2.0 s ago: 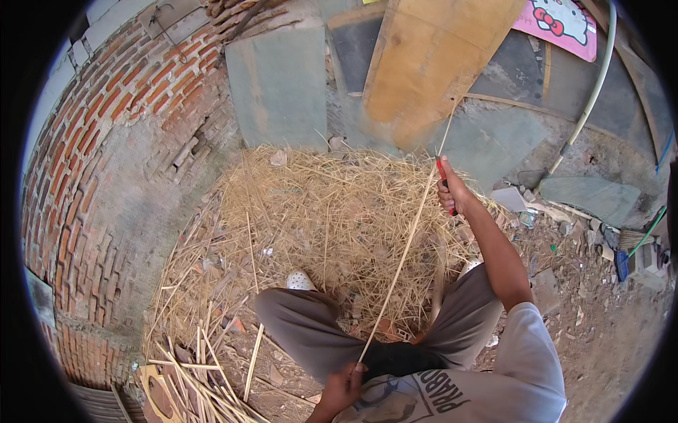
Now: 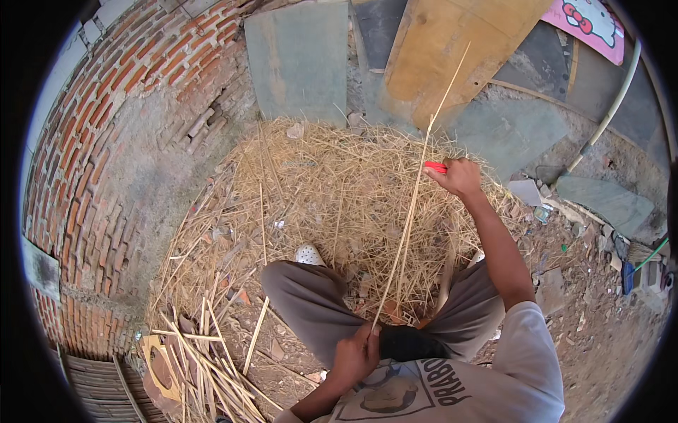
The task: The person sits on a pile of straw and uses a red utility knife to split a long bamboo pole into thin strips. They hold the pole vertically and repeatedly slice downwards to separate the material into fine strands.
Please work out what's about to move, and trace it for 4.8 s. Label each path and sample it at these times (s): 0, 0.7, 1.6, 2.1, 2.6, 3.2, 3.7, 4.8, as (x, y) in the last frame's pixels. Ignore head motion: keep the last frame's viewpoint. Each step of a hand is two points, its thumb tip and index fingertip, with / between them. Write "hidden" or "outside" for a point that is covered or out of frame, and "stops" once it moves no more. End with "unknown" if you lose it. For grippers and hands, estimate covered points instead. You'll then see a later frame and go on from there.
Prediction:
long bamboo strip: (402, 249) (400, 249) (372, 199) (375, 205) (395, 231) (405, 257) (402, 239) (417, 204)
red utility knife: (438, 168) (442, 171) (385, 252) (390, 237) (418, 182) (455, 158) (449, 166) (440, 175)
left hand: (377, 329)/(374, 333) (357, 356)/(359, 353) (371, 267)/(377, 265) (373, 270)/(375, 268) (383, 308)/(385, 303) (360, 360)/(364, 351) (364, 326)/(375, 323) (388, 281)/(403, 290)
right hand: (422, 174)/(445, 174) (440, 152)/(454, 181) (376, 268)/(407, 249) (380, 252)/(410, 233) (406, 191)/(432, 188) (445, 158)/(463, 163) (449, 146)/(458, 179) (421, 169)/(420, 182)

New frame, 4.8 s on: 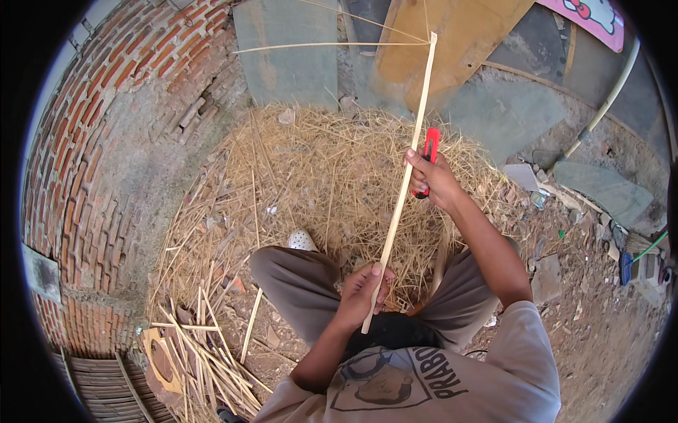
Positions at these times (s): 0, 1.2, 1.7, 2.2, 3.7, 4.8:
long bamboo strip: (405, 186) (364, 176) (367, 189) (384, 216) (348, 204) (356, 197)
red utility knife: (429, 157) (379, 218) (383, 205) (408, 169) (374, 228) (374, 223)
left hand: (375, 266)/(391, 275) (367, 250)/(367, 236) (370, 267)/(371, 251) (368, 308)/(371, 294) (344, 274)/(350, 263) (357, 273)/(359, 262)
right hand: (408, 150)/(408, 163) (369, 232)/(399, 216) (372, 214)/(405, 202) (394, 179)/(422, 173) (363, 238)/(388, 229) (363, 241)/(392, 222)

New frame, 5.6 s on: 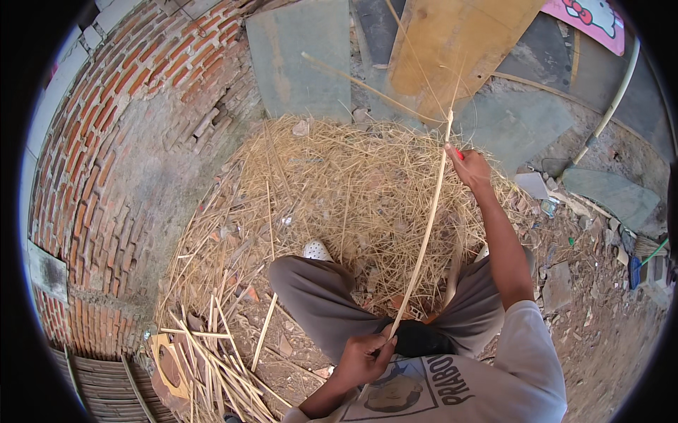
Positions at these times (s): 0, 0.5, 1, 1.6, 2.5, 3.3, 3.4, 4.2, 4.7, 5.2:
long bamboo strip: (424, 245) (384, 228) (396, 232) (411, 253) (368, 216) (394, 225) (384, 223) (403, 254) (397, 258) (365, 212)
red utility knife: (459, 155) (403, 216) (422, 183) (459, 156) (385, 253) (418, 193) (400, 227) (451, 163) (455, 156) (389, 243)
left hand: (391, 340)/(392, 338) (372, 314)/(373, 309) (372, 330)/(371, 331) (357, 368)/(355, 368) (360, 278)/(369, 267) (369, 298)/(383, 289) (366, 299)/(380, 288) (352, 352)/(365, 348) (341, 361)/(351, 356) (365, 293)/(369, 280)
right hand: (442, 147)/(460, 169) (390, 227)/(417, 220) (408, 192)/(434, 190) (449, 156)/(466, 162) (375, 262)/(393, 251) (399, 206)/(417, 208) (389, 231)/(410, 225) (435, 168)/(455, 168) (454, 144)/(460, 171) (378, 251)/(400, 242)

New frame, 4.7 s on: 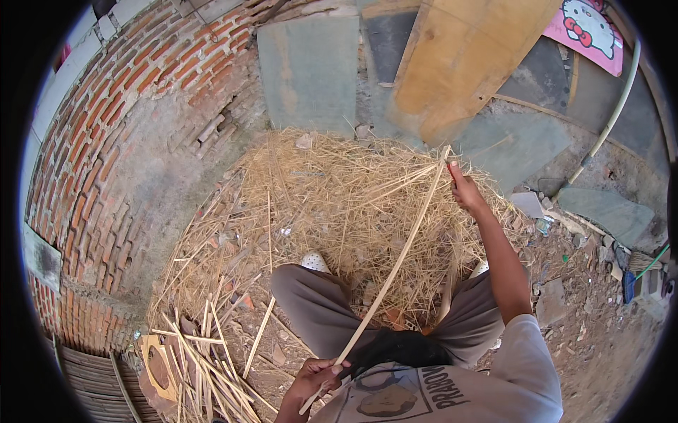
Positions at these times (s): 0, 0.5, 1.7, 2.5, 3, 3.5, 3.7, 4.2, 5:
long bamboo strip: (395, 271) (366, 226) (413, 257) (395, 262) (367, 228) (383, 234) (384, 235) (397, 255) (389, 268)
red utility knife: (452, 174) (388, 256) (449, 179) (447, 190) (383, 267) (400, 237) (400, 235) (425, 197) (447, 189)
left hand: (339, 369)/(349, 364) (364, 303)/(368, 290) (381, 352)/(387, 342) (347, 364)/(356, 354) (364, 298)/(368, 287) (373, 311)/(377, 299) (374, 315)/(379, 305) (373, 345)/(379, 335) (352, 359)/(358, 351)
right hand: (452, 163)/(456, 189) (378, 263)/(398, 255) (436, 179)/(452, 186) (452, 165)/(447, 200) (373, 280)/(395, 263) (385, 255)/(412, 242) (388, 249)/(413, 237) (410, 205)/(431, 208) (432, 184)/(445, 205)

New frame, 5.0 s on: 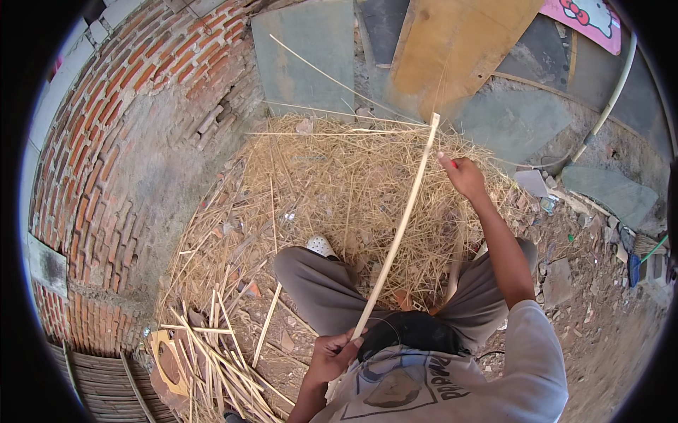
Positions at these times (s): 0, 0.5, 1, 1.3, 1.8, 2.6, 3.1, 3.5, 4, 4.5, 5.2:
long bamboo strip: (396, 243) (387, 191) (383, 192) (385, 194) (416, 223) (396, 209) (410, 228) (425, 243) (398, 235) (382, 212) (377, 204)
red utility knife: (453, 164) (396, 233) (396, 236) (400, 227) (438, 167) (412, 204) (436, 173) (458, 152) (422, 192) (394, 226) (416, 205)
left hand: (360, 339)/(367, 330) (384, 264)/(390, 268) (383, 267)/(388, 261) (384, 269)/(389, 259) (398, 305)/(403, 295) (385, 294)/(382, 298) (385, 324)/(383, 325) (386, 352)/(377, 360) (369, 321)/(367, 324) (367, 296)/(366, 292) (368, 286)/(367, 292)
right hand: (437, 158)/(451, 181) (384, 251)/(408, 236) (386, 252)/(413, 233) (388, 244)/(416, 225) (420, 171)/(440, 188) (398, 217)/(421, 208) (423, 175)/(443, 179) (452, 145)/(467, 163) (411, 198)/(435, 205) (382, 244)/(411, 231) (402, 214)/(424, 212)

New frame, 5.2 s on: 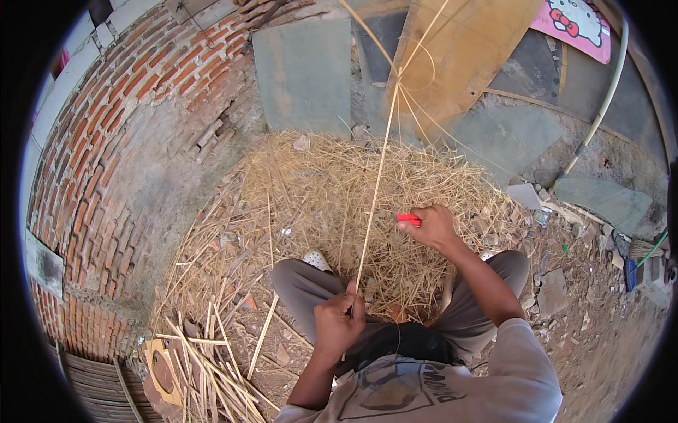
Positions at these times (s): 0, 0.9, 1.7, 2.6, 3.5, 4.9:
long bamboo strip: (371, 219) (400, 240) (391, 242) (378, 242) (377, 223) (408, 261)
red utility knife: (409, 220) (427, 189) (414, 206) (414, 204) (386, 253) (471, 157)
left hand: (362, 298)/(361, 303) (372, 321)/(373, 312) (367, 331)/(368, 314) (364, 316)/(368, 313) (361, 290)/(369, 281) (344, 365)/(354, 356)
right hand: (395, 229)/(416, 227) (413, 195)/(435, 203) (401, 214)/(424, 217) (403, 205)/(424, 220) (377, 260)/(401, 246) (461, 152)/(474, 166)

